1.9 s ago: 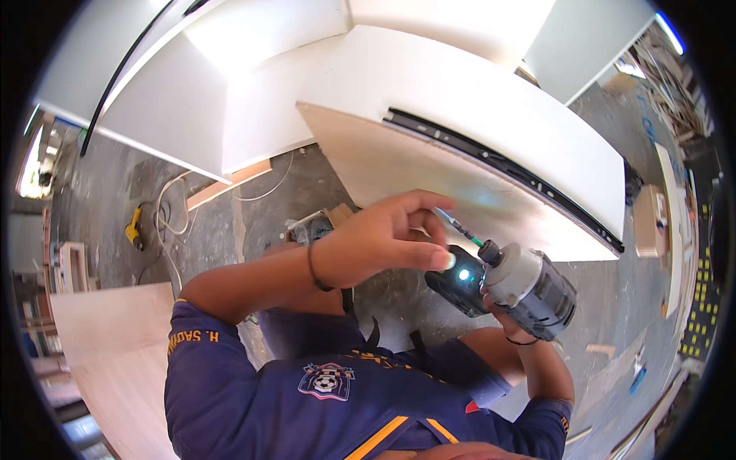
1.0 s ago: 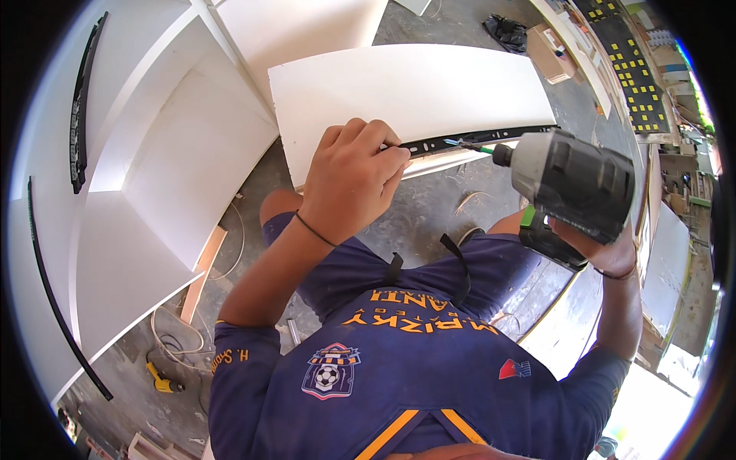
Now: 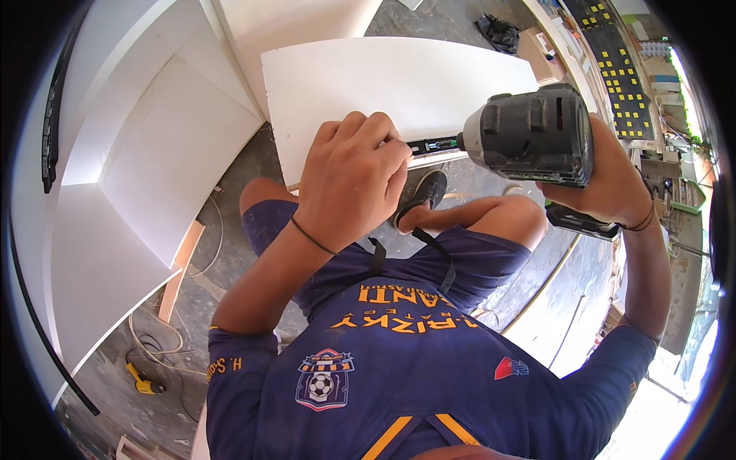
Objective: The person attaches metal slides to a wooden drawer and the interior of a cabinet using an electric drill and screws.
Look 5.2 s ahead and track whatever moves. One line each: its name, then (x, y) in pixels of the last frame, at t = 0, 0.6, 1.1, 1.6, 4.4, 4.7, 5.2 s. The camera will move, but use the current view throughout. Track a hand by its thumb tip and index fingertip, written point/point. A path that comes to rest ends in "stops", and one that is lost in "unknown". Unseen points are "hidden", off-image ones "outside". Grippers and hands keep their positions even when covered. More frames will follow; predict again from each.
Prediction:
black and grey cordless drill: (532, 140) (531, 137) (534, 137) (533, 136) (520, 127) stops
right hand: (550, 184)/(542, 134) (555, 180)/(546, 127) (555, 181)/(547, 127) (557, 179)/(551, 122) (547, 176)/(528, 100) (546, 181)/(525, 106) (535, 172)/(530, 122)

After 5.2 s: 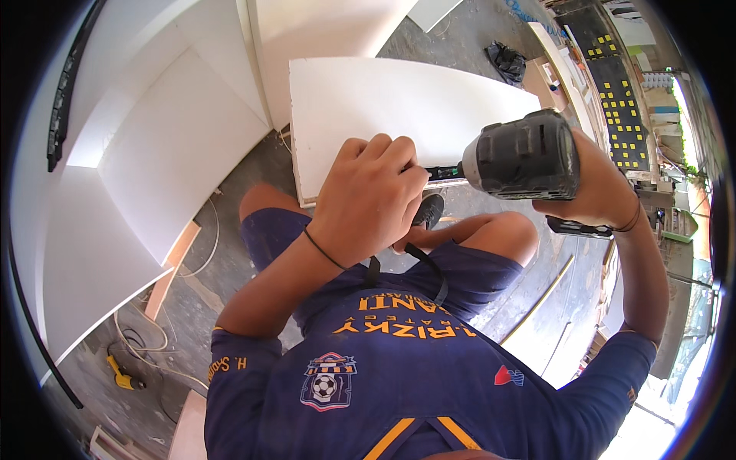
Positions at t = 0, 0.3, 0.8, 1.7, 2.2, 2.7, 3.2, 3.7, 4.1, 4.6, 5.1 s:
black and grey cordless drill: (523, 159) (541, 213) (557, 274) (473, 253) (471, 261) hidden hidden hidden hidden hidden hidden
white wooden drawer with black rail: (403, 120) (421, 119) (427, 133) (301, 122) (318, 124) (406, 133) (476, 130) (466, 121) (464, 119) (451, 110) (447, 107)
small cardboard box of screws: hidden hidden hidden hidden hidden hidden hidden hidden (287, 262) (288, 255) (238, 311)
left hand: (412, 186)/(412, 189) (403, 174)/(406, 172) (401, 180)/(405, 167) (237, 165)/(244, 146) (231, 163)/(236, 145) (284, 151)/(289, 161) (416, 70)/(383, 65) (416, 49)/(385, 53) (325, 216)/(299, 204) (300, 261)/(290, 262) (248, 307)/(247, 307)
right hand: (536, 200)/(535, 154) (546, 237)/(558, 198) (553, 263)/(557, 261) (466, 244)/(466, 249) (453, 263)/(449, 264) (516, 158)/(508, 140) (552, 152)/(537, 148) (532, 136)/(530, 140) (521, 143)/(517, 147) (512, 145)/(520, 145) (499, 175)/(506, 167)

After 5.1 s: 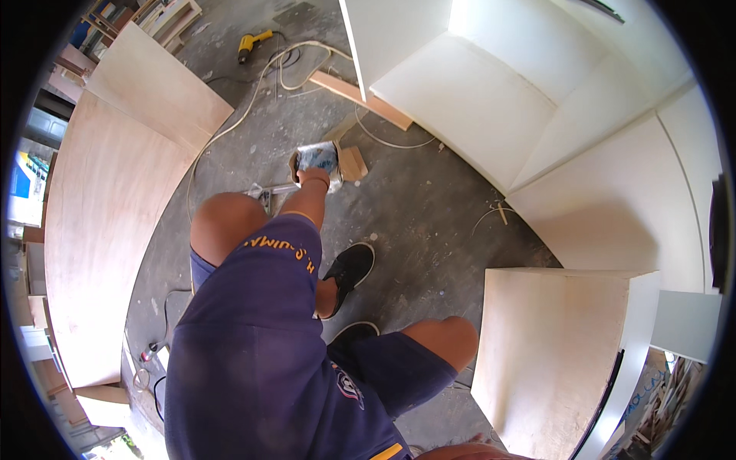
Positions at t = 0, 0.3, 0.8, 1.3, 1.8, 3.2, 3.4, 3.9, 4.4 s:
black and grey cordless drill: hidden hidden hidden hidden (434, 393) (410, 166) (401, 160) (381, 146) (380, 135)
black telescopic drawer slide: outside outside outside outside outside outside outside outside (378, 35)
left hand: (322, 176)/(320, 176) (305, 155)/(299, 147) (237, 99)/(226, 93) outside outside outside outside (277, 54)/(298, 27) (301, 124)/(315, 105)
right hand: (478, 434)/(486, 441) (457, 421)/(465, 426) (444, 398)/(452, 400) (425, 400)/(429, 400) (440, 372)/(436, 369) (404, 172)/(404, 168) (389, 162)/(395, 160) (368, 129)/(384, 124) (373, 24)/(374, 16)

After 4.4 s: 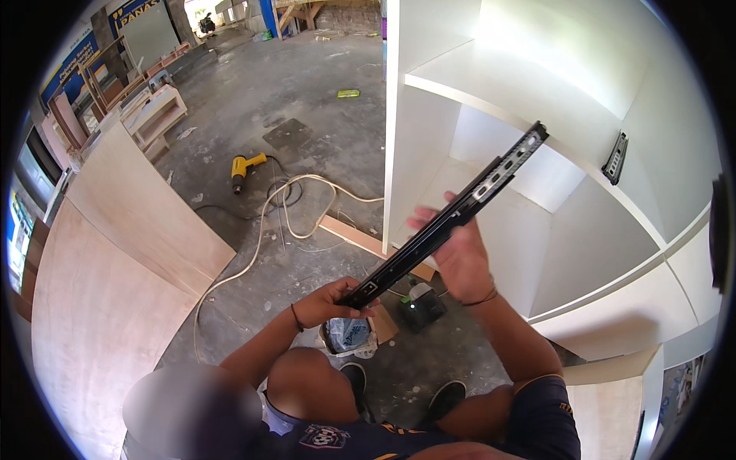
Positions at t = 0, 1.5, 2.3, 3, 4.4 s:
black telescopic drawer slide: (443, 224) (396, 218) (449, 40) (444, 48) (443, 49)
left hand: (356, 316)/(366, 292) (330, 303)/(331, 312) (447, 48)/(433, 56) (422, 59)/(417, 45) (417, 57)/(421, 42)
right hand: (450, 223)/(440, 201) (443, 248)/(446, 219) (461, 248)/(464, 226) (461, 244)/(462, 224) (464, 241)/(466, 217)

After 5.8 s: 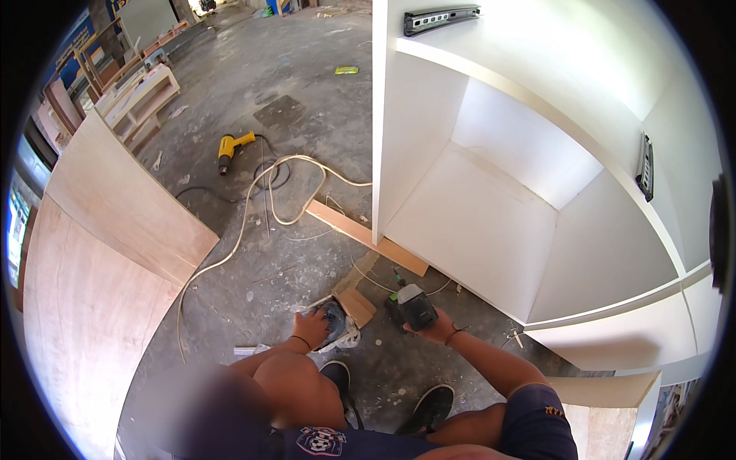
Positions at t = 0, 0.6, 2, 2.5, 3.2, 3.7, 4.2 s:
black and grey cordless drill: (412, 307) (409, 307) (498, 336) (535, 334) (526, 342) (536, 336) (534, 339)
small screw: hidden hidden (392, 331) (452, 324) (453, 324) (470, 288) (466, 295)
left hand: (324, 333)/(324, 326) (304, 312)/(301, 312) (372, 334)/(379, 338) (436, 323)/(445, 325) (469, 311)/(464, 318) (492, 277)/(482, 271) (401, 22)/(415, 20)
right hand: (404, 328)/(407, 308) (400, 325)/(405, 309) (478, 367)/(477, 320) (502, 359)/(502, 317) (497, 365)/(501, 334) (502, 358)/(507, 337) (502, 356)/(509, 340)

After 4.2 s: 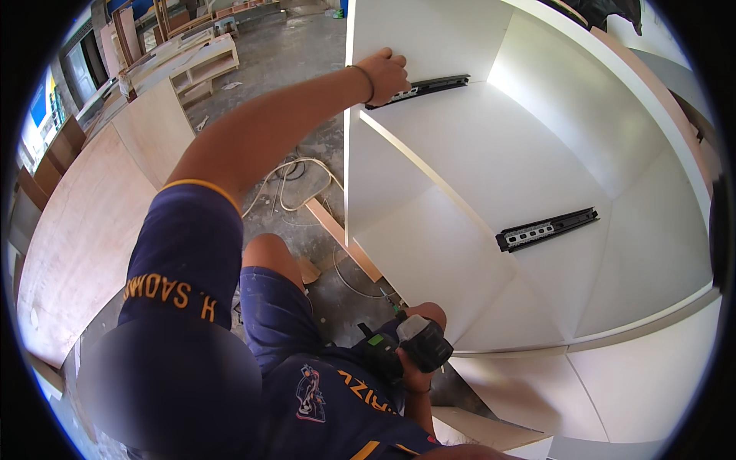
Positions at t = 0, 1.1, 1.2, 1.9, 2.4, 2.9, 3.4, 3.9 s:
black and grey cordless drill: (419, 343) (412, 339) (413, 340) (407, 338) (411, 337) (433, 275) (446, 270) (448, 275)
black telescopic drawer slide: (420, 89) (422, 89) (423, 89) (409, 93) (393, 97) (409, 94) (410, 92) (389, 97)
small screw: (384, 294) (374, 295) (374, 295) (368, 293) (368, 293) (438, 227) (459, 237) (459, 239)
left hand: (385, 92)/(398, 90) (366, 105)/(382, 102) (364, 106)/(382, 102) (326, 119)/(347, 108) (312, 120)/(333, 106) (349, 126)/(363, 109) (352, 121)/(367, 93) (374, 99)/(354, 86)
right hand: (398, 352)/(407, 342) (391, 351)/(408, 334) (391, 351)/(408, 334) (387, 353)/(409, 333) (389, 352)/(411, 332) (418, 275)/(426, 274) (435, 268)/(443, 267) (435, 275)/(441, 277)

